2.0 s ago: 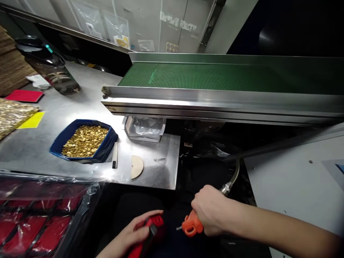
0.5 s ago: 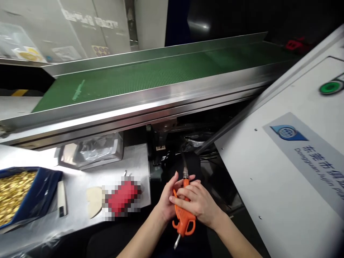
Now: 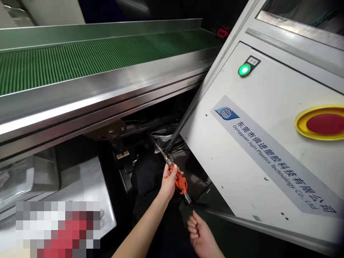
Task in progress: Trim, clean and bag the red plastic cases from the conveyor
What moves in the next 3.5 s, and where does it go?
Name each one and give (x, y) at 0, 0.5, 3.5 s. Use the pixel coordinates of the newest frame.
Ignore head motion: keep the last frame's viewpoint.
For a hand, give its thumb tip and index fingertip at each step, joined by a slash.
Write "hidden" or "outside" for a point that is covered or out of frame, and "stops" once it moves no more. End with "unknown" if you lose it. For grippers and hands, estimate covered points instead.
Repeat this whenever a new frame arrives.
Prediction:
orange air blow gun: (180, 182) (179, 183) (152, 207)
left hand: (178, 166)/(176, 166) (177, 167)/(175, 167) (149, 181)/(151, 180)
right hand: (192, 210)/(196, 223) (185, 219)/(188, 213) unknown

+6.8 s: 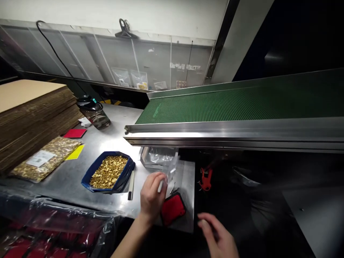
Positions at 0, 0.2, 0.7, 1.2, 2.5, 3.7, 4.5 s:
red plastic case: (173, 209) (173, 209) (173, 209) (173, 209) (173, 210) (186, 251) (181, 233)
clear plastic bag: (169, 174) (181, 191) (193, 205) (193, 212) (143, 252) (176, 228) (176, 226)
left hand: (163, 180)/(167, 178) (176, 208)/(181, 202) (197, 216)/(191, 214) (197, 228)/(192, 225) (136, 257)/outside (172, 242)/(172, 252) (174, 220)/(173, 225)
right hand: (203, 220)/(198, 217) (179, 195)/(178, 191) (190, 199)/(189, 208) (188, 208)/(194, 221) (166, 221)/(162, 224) outside (186, 255)/(185, 239)

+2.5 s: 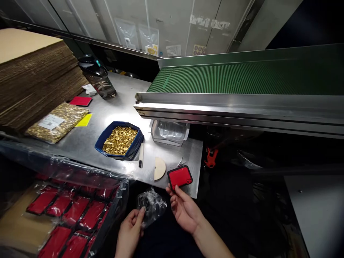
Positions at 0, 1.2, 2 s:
red plastic case: (180, 177) (192, 208) (190, 195)
clear plastic bag: (151, 205) (182, 191) (183, 189)
left hand: (147, 208)/(143, 222) (178, 201)/(178, 207) (183, 184)/(181, 188)
right hand: (173, 185)/(169, 187) (200, 225)/(195, 222) (190, 210)/(190, 200)

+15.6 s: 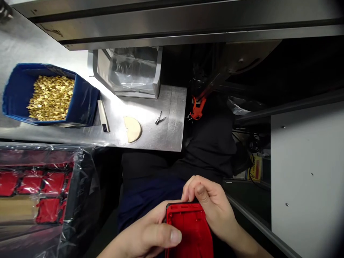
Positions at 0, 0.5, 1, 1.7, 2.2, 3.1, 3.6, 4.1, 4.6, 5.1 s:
red plastic case: (188, 231) (189, 227) (189, 225) (188, 227) (182, 243) (181, 234) (181, 241) (182, 239) (160, 207) (169, 190)
metal nail clipper: (160, 119) (160, 119) (160, 119) (160, 119) (158, 120) (168, 204) (167, 208) (176, 137) (158, 121) (158, 121)
left hand: (184, 241)/(203, 225) (184, 238)/(204, 223) (184, 234)/(203, 217) (182, 232)/(202, 211) outside/(197, 214) (180, 248)/(197, 204) (178, 253)/(196, 208) (173, 257)/(194, 207) (166, 207)/(161, 173) (163, 174)/(165, 163)
right hand: (197, 185)/(191, 205) (198, 184)/(191, 205) (201, 183)/(197, 202) (216, 198)/(193, 198) (162, 121)/(157, 114) (184, 211)/(173, 204) (181, 210)/(169, 207) (177, 141)/(178, 133) (173, 143)/(174, 146) (167, 221)/(169, 215)

